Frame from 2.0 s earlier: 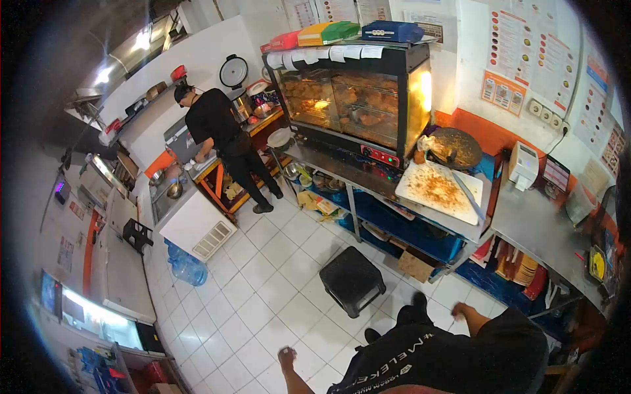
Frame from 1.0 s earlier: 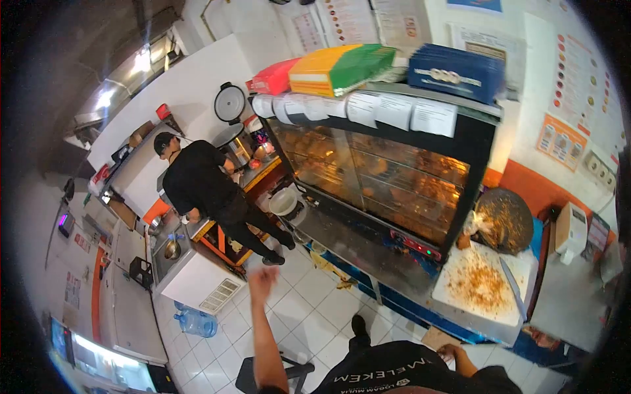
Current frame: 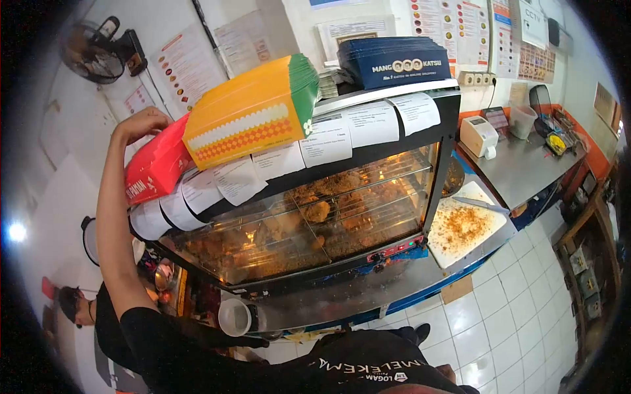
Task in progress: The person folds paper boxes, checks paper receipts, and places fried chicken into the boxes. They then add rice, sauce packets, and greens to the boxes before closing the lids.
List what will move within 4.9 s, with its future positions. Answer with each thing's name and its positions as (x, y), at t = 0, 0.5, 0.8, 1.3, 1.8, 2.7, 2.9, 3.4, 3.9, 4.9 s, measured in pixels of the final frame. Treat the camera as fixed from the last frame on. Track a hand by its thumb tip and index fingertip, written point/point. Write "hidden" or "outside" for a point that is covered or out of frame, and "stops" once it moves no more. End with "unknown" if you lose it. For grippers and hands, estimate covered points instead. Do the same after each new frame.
red paper food box: (158, 150) (162, 143) (166, 136) (162, 117) (47, 141) outside outside outside outside outside
red paper food box: hidden hidden hidden hidden hidden (337, 376) (321, 363) (294, 319) (278, 326) (280, 318)
left hand: (169, 123)/(173, 127) (176, 117)/(178, 126) (179, 104)/(170, 113) (170, 105)/(166, 106) (52, 156)/(43, 151) outside outside outside outside outside
right hand: (437, 370)/(435, 366) (430, 358)/(430, 357) (426, 355)/(426, 353) (419, 364)/(417, 364) (408, 291)/(407, 282) (358, 356)/(354, 357) (346, 344)/(343, 345) (317, 313)/(311, 319) (299, 319)/(301, 324) outside

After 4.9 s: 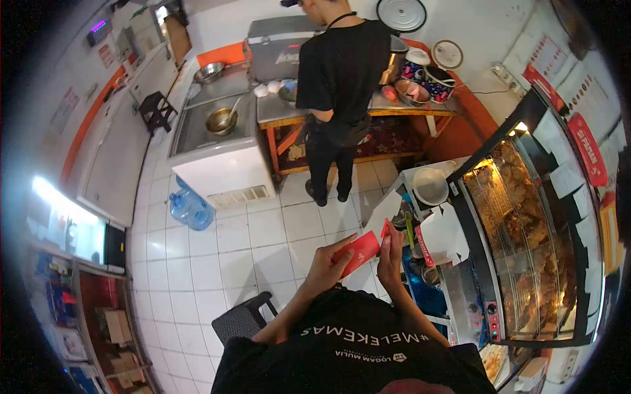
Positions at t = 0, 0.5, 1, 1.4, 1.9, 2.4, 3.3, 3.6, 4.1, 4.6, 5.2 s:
red paper food box: (363, 250) (376, 260) (395, 270) (390, 254) (373, 246) (375, 224) (477, 279) (488, 316) (481, 344) (487, 342) (487, 342)
red paper food box: (441, 237) (441, 237) (441, 237) (441, 237) (441, 237) (441, 237) (441, 237) (441, 237) (456, 244) (448, 260) (368, 245)
left hand: (353, 254)/(356, 235) (338, 252)/(340, 219) (353, 234)/(352, 218) (317, 239)/(328, 230) (319, 232)/(326, 224) (331, 214)/(329, 211) (429, 281)/(429, 282) (456, 294)/(471, 286) (447, 262)/(443, 258) (450, 263)/(455, 247) (382, 245)/(380, 210)
right hand: (387, 238)/(390, 222) (363, 253)/(370, 240) (360, 282)/(364, 251) (395, 250)/(391, 234) (363, 257)/(361, 242) (349, 254)/(349, 233) (459, 296)/(462, 300) (472, 335)/(471, 337) (462, 351)/(456, 351) (468, 259)/(469, 249) (385, 266)/(392, 236)

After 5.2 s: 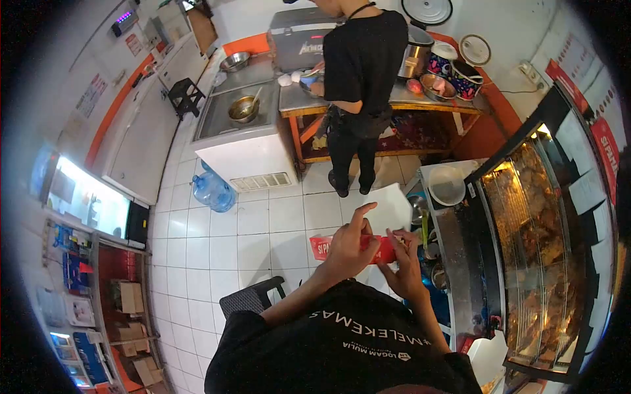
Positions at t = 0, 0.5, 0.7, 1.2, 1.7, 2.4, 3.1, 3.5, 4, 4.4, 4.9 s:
red paper food box: (365, 239) (383, 241) (388, 227) (347, 213) (372, 193) (480, 296) (489, 323) (492, 307) stops
bunch of paper receipts: hidden hidden hidden hidden hidden hidden (572, 128) (572, 128) (572, 128) (568, 127) (547, 144)
left hand: (374, 240)/(374, 204) (347, 230)/(357, 227) (363, 215)/(374, 219) (338, 202)/(346, 203) (369, 205)/(373, 205) (458, 292)/(458, 292) (485, 296)/(493, 300) (540, 145)/(541, 136) (566, 115)/(564, 105) (561, 122)/(561, 109) (536, 143)/(537, 125)
right hand: (378, 262)/(387, 233) (422, 240)/(410, 240) (425, 219)/(410, 230) (345, 248)/(354, 223) (372, 224)/(391, 210) (464, 374)/(466, 382) (455, 387)/(453, 384) (451, 358)/(441, 350) (460, 313)/(456, 315) (451, 304)/(452, 306) (536, 180)/(543, 176)

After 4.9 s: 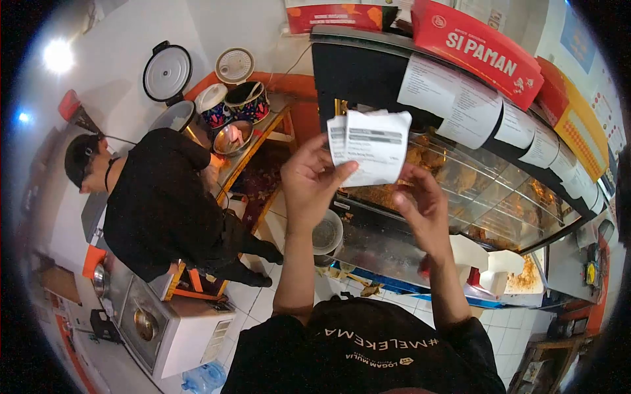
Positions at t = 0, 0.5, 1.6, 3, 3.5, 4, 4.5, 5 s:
bunch of paper receipts: (370, 148) (346, 184) (326, 185) (330, 197) (360, 239) (418, 255) (441, 267) (456, 270)
left hand: (353, 162)/(336, 132) (336, 184)/(335, 175) (305, 190)/(300, 173) (305, 211)/(303, 164) (349, 244)/(355, 223) (406, 257)/(405, 241) (438, 277)/(422, 249) (454, 280)/(438, 253)
right hand: (392, 198)/(397, 175) (361, 193)/(369, 193) (376, 192)/(364, 193) (356, 178)/(351, 154) (601, 218)/(605, 207) (603, 218)/(606, 202) (602, 213)/(606, 200) (597, 208)/(601, 191)

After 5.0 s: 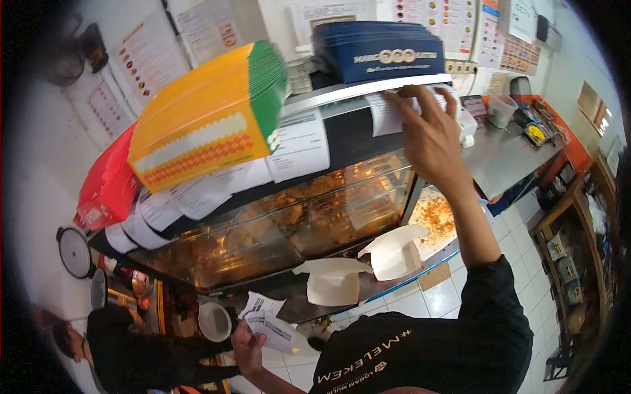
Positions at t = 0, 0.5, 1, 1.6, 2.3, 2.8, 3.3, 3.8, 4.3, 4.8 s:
bunch of paper receipts: (268, 322) (273, 318) (257, 320) (236, 325) (220, 337) (216, 356) (214, 358) (195, 359) (193, 366) (193, 360)
long white paper receipt: (144, 230) (144, 230) (144, 230) (144, 230) (144, 230) (144, 230) (144, 230) (154, 224) (164, 218) (176, 211)
white paper receipt: (161, 210) (161, 210) (161, 210) (161, 210) (161, 210) (161, 210) (177, 201) hidden hidden hidden
white paper receipt: (200, 197) (200, 197) (200, 197) (200, 197) (242, 169) hidden hidden hidden hidden hidden
white paper receipt: (245, 176) (245, 176) (245, 176) (284, 158) hidden hidden hidden hidden hidden hidden
white paper receipt: (298, 147) (313, 138) (333, 133) hidden hidden hidden hidden hidden hidden hidden
left hand: (263, 334)/(250, 313) (268, 329)/(256, 309) (250, 332)/(239, 309) (229, 334)/(222, 312) (212, 345)/(205, 325) (207, 362)/(203, 342) (206, 363)/(203, 344) (190, 366)/(182, 347) (192, 373)/(182, 355) (188, 367)/(181, 350)
right hand: (412, 121)/(394, 95) (338, 153)/(318, 119) (266, 201)/(243, 169) (295, 183)/(275, 149) (257, 185)/(225, 153) (216, 201)/(188, 176) (186, 206)/(158, 188) (150, 233)/(128, 216) (163, 209)/(155, 180) (161, 221)/(149, 196)

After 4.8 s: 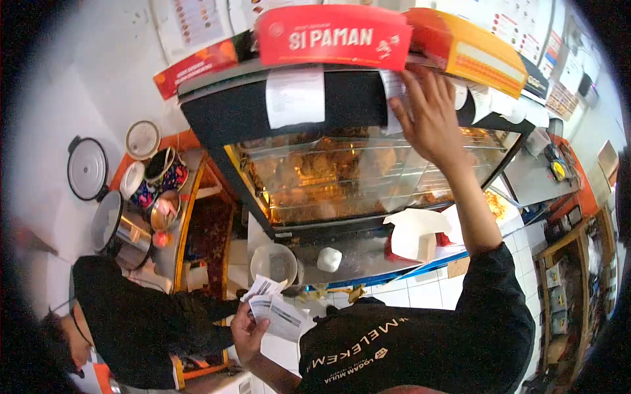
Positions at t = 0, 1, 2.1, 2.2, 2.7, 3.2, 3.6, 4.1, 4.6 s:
bunch of paper receipts: (276, 310) (280, 305) (221, 232) (220, 232) (230, 248) (235, 258) (231, 236) (256, 263) (254, 162)
white paper receipt: (296, 97) (301, 94) (274, 166) (278, 155) (278, 224) (284, 225) (257, 246) (260, 269) (256, 163)
long white paper receipt: (396, 101) (349, 89) stops
small white paper receipt: hidden hidden (192, 196) (192, 193) (179, 209) (188, 210) (189, 211) (228, 203) (265, 102)
left hand: (268, 320)/(255, 297) (272, 314)/(258, 289) (226, 235)/(200, 215) (223, 237)/(194, 216) (237, 250)/(177, 220) (241, 257)/(174, 223) (232, 246)/(174, 226) (245, 261)/(191, 217) (243, 152)/(249, 91)
right hand: (393, 100)/(403, 70) (312, 101)/(315, 69) (295, 167)/(311, 143) (296, 155)/(310, 132) (287, 217)/(279, 200) (293, 215)/(281, 199) (272, 242)/(262, 229) (253, 193)/(246, 186) (287, 94)/(287, 79)

